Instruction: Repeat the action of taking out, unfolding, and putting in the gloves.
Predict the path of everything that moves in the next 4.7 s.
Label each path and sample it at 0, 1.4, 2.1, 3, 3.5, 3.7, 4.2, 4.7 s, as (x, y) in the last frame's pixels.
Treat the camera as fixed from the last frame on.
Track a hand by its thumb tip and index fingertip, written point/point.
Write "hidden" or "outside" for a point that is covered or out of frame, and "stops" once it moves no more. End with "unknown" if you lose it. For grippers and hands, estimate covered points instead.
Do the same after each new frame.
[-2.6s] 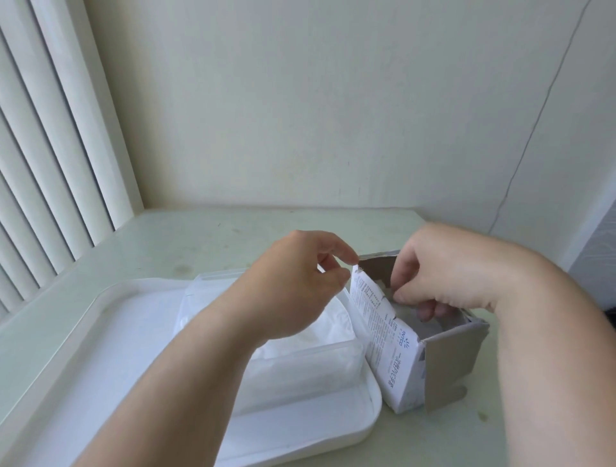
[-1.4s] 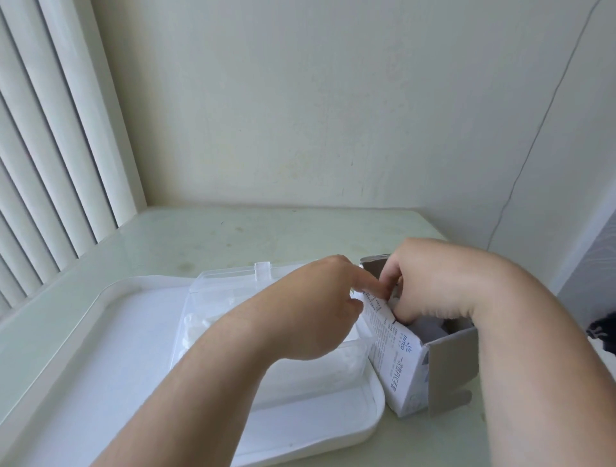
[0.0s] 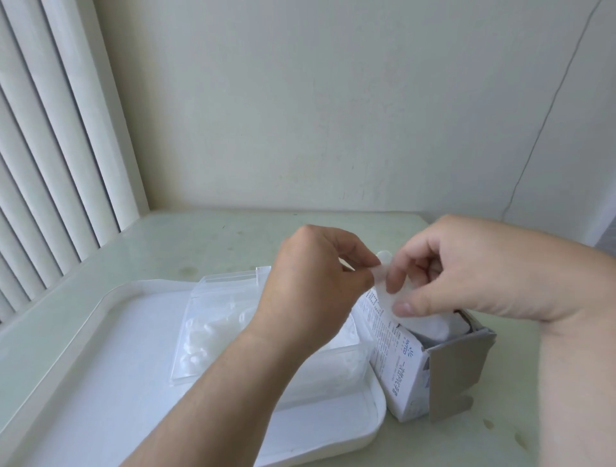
translucent white disposable glove: (409, 308) (333, 266) (325, 263) (307, 266) (309, 287) (312, 292) (316, 297) (301, 295)
translucent white disposable glove: hidden (430, 311) (430, 311) (431, 315) (425, 288) (424, 268) (422, 304) (405, 304)
left hand: (386, 267)/(380, 275) (337, 230)/(316, 180) (293, 167)/(292, 146) (287, 185)/(338, 202) (296, 201)/(334, 218) (299, 204)/(335, 220) (303, 210)/(336, 229) (287, 208)/(316, 221)
right hand: (382, 319)/(378, 289) (360, 211)/(348, 223) (367, 196)/(326, 213) (402, 309)/(401, 280) (427, 228)/(473, 256) (434, 189)/(452, 203) (451, 234)/(437, 247) (394, 271)/(400, 269)

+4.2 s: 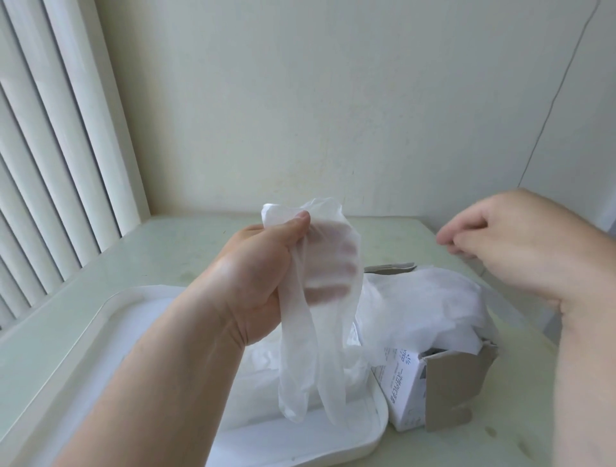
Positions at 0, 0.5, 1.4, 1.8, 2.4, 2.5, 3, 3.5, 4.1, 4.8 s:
translucent white disposable glove: (318, 303) (303, 301) (300, 317) (306, 316) (325, 294) (320, 285) (321, 287) (337, 311) (329, 231) (290, 337)
translucent white disposable glove: (424, 310) (407, 311) (352, 302) (358, 301) (345, 294) (341, 285) (331, 287) (347, 311) (336, 235) (292, 335)
left hand: (305, 217)/(338, 236) (289, 215)/(318, 228) (297, 205)/(348, 233) (324, 216)/(355, 230) (305, 196)/(331, 216) (299, 187)/(327, 208) (307, 185)/(332, 193) (340, 212)/(343, 206) (273, 259)/(282, 275) (249, 337)/(260, 311)
right hand: (452, 241)/(438, 254) (396, 277)/(402, 275) (342, 216)/(347, 224) (347, 203)/(355, 218) (364, 213)/(384, 194) (370, 207)/(387, 184) (349, 208)/(347, 157) (348, 220)/(360, 234) (390, 196)/(397, 208) (323, 286)/(304, 295)

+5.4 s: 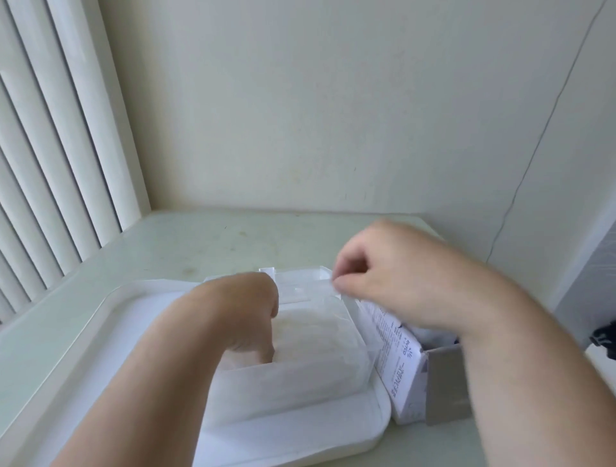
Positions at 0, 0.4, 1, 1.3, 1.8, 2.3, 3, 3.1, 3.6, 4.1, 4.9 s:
translucent white disposable glove: (433, 337) (429, 310) (418, 257) (373, 250) (355, 270) (353, 292) (323, 293) (324, 294) (317, 294) (317, 299) (317, 307)
translucent white disposable glove: hidden hidden hidden (423, 307) (423, 307) (423, 307) (423, 307) (423, 307) (422, 309) (424, 279) (420, 256)
left hand: (269, 353)/(270, 316) (350, 282)/(339, 266) (394, 240)/(408, 286) (347, 202)/(376, 208) (356, 225)/(371, 217) (364, 240)/(412, 243) (296, 198)/(335, 213) (292, 196)/(333, 206) (278, 196)/(313, 199) (275, 200)/(309, 203) (281, 209)/(310, 214)
right hand: (340, 282)/(337, 296) (407, 274)/(411, 280) (402, 184)/(413, 192) (406, 222)/(417, 187) (388, 180)/(362, 185) (373, 188)/(359, 203) (405, 239)/(408, 243) (389, 268)/(401, 274) (393, 275)/(407, 283) (419, 231)/(426, 242) (418, 199)/(420, 208)

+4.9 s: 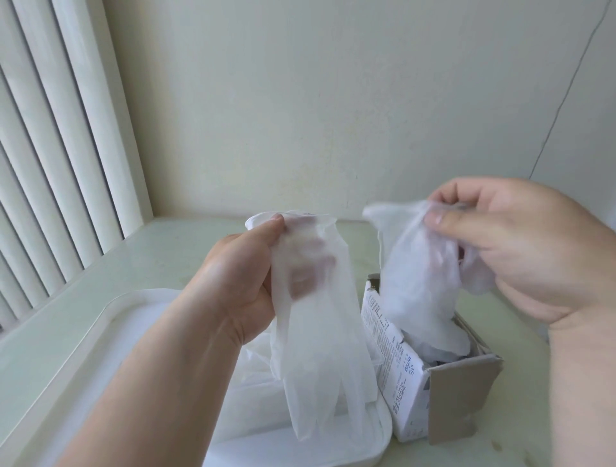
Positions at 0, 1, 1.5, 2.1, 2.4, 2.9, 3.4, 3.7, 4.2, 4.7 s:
translucent white disposable glove: (318, 323) (313, 315) (325, 308) (333, 318) (370, 260) (279, 319) (282, 350) (282, 350) (282, 350) hidden
translucent white disposable glove: (422, 274) (333, 306) (341, 308) (347, 320) (379, 256) (286, 317) (320, 354) stops
translucent white disposable glove: hidden hidden hidden hidden hidden hidden hidden (421, 325) (421, 325) (437, 320)
left hand: (283, 221)/(311, 226) (287, 193)/(341, 228) (321, 213)/(337, 214) (353, 243)/(362, 205) (345, 324)/(360, 300) (263, 323)/(267, 295) (246, 350)/(268, 312) (243, 365)/(276, 334) (294, 338)/(285, 319) (289, 369)/(291, 325)
right hand: (420, 214)/(422, 223) (358, 265)/(361, 238) (360, 221)/(383, 199) (360, 225)/(350, 230) (409, 175)/(401, 171) (352, 284)/(341, 252) (337, 299)/(308, 304) (315, 347)/(319, 360) (427, 282)/(403, 295) (412, 287)/(421, 285)

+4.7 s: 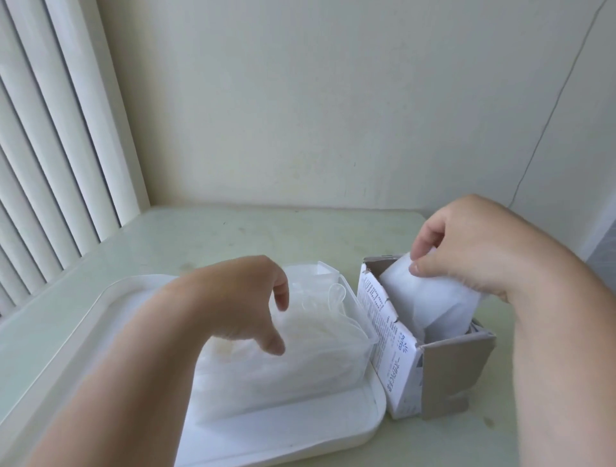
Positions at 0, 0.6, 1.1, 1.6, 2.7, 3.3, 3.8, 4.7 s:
translucent white disposable glove: (431, 299) (419, 261) (401, 257) (378, 248) (318, 253) (310, 299) (359, 313) (286, 293)
translucent white disposable glove: hidden hidden hidden hidden (432, 317) hidden hidden (430, 301)
left hand: (284, 348)/(287, 307) (355, 269)/(333, 272) (378, 264)/(372, 179) (344, 208)/(342, 245) (300, 159)/(287, 148) (308, 194)/(302, 162) (348, 239)/(376, 248) (269, 196)/(330, 216)
right hand: (407, 268)/(416, 266) (427, 198)/(427, 216) (400, 194)/(393, 213) (402, 283)/(406, 278) (339, 253)/(312, 244) (327, 213)/(293, 211) (341, 218)/(314, 232) (419, 267)/(425, 265)

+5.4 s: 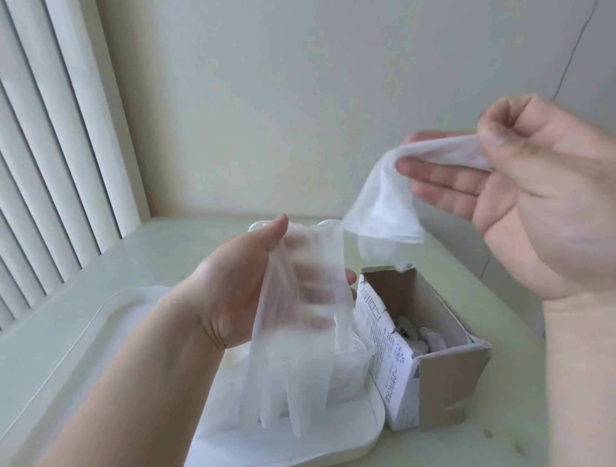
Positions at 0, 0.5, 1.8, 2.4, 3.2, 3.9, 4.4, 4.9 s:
translucent white disposable glove: (298, 318) (302, 301) (275, 297) (276, 307) (287, 307) (286, 289) (293, 311) (308, 328)
translucent white disposable glove: (395, 197) (364, 242) (346, 287) (354, 297) (365, 293) (337, 314) (375, 286) (353, 317)
left hand: (291, 222)/(342, 249) (295, 206)/(351, 217) (284, 205)/(320, 213) (294, 215)/(336, 221) (289, 210)/(322, 232) (309, 229)/(319, 218) (305, 245)/(332, 222) (289, 199)/(353, 226)
right hand: (475, 128)/(490, 134) (382, 289)/(381, 283) (419, 232)/(401, 218) (379, 226)/(389, 229) (374, 237)/(349, 229) (371, 216)/(347, 218) (380, 177)/(376, 198) (347, 218)/(331, 216)

